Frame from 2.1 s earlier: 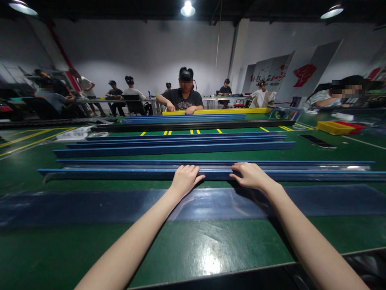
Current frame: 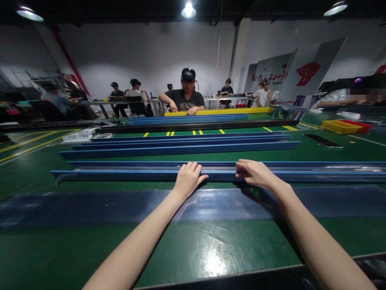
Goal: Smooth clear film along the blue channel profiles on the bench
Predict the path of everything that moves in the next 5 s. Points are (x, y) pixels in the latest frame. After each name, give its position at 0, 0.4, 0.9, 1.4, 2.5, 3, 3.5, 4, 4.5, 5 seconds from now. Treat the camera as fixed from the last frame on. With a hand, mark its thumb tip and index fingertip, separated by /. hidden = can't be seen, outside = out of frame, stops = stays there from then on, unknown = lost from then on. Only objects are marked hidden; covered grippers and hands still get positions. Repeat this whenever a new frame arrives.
blue channel profile lined with clear film: (220, 172) (225, 171) (225, 172) (225, 172) (231, 172) stops
right hand: (238, 174)/(240, 176) (244, 175)/(248, 174) (225, 175)/(228, 174) (228, 173)/(232, 175) (231, 178)/(234, 175) (230, 177)/(233, 176) (230, 177)/(232, 175) (229, 177)/(229, 173) stops

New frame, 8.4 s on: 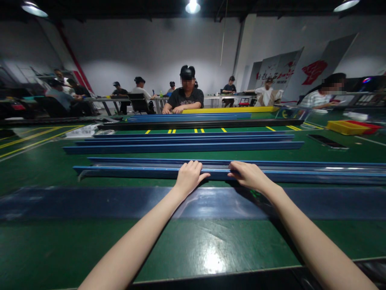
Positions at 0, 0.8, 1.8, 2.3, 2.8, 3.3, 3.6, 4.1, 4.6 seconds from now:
blue channel profile lined with clear film: (232, 171) (232, 171) (232, 170) (232, 171) (236, 171) (238, 172) (238, 171) (242, 171) (245, 171)
right hand: (231, 174)/(231, 174) (229, 174)/(233, 174) (228, 174)/(231, 173) (225, 174)/(230, 176) (234, 174)/(240, 177) (224, 176)/(228, 175) (223, 175)/(227, 176) (233, 173)/(239, 177) (231, 174)/(239, 174)

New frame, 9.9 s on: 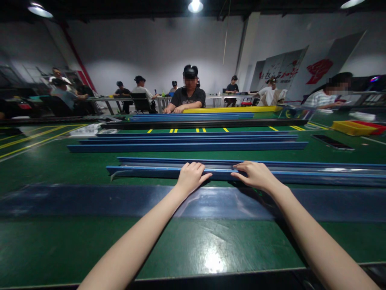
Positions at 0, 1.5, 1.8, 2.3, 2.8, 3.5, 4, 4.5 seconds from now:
blue channel profile lined with clear film: (250, 172) (250, 171) (251, 171) (257, 172) (258, 173) (261, 173) stops
right hand: (233, 173)/(234, 173) (233, 172)/(238, 174) (235, 172)/(241, 174) (247, 173)/(256, 174) (229, 173)/(234, 173) (239, 173)/(248, 175) (234, 175)/(237, 173) (234, 172)/(236, 172)

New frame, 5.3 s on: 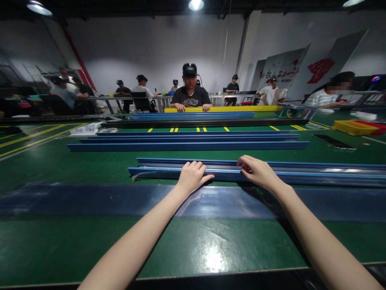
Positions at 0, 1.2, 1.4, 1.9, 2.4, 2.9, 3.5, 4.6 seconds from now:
blue channel profile lined with clear film: (262, 172) (263, 173) (263, 173) (263, 173) (263, 173) (254, 173) (243, 172) (241, 177)
left hand: (213, 177)/(203, 173) (213, 177)/(203, 173) (213, 176)/(203, 172) (213, 174)/(204, 171) (203, 173)/(193, 170) (182, 176)/(176, 172) (176, 176)/(171, 172) (171, 181)/(170, 175)
right hand: (244, 168)/(239, 167) (239, 168)/(237, 170) (238, 168)/(237, 170) (224, 177)/(225, 174) (225, 176)/(226, 175) (226, 177)/(225, 173) (208, 173)/(211, 173) (199, 178)/(201, 179)

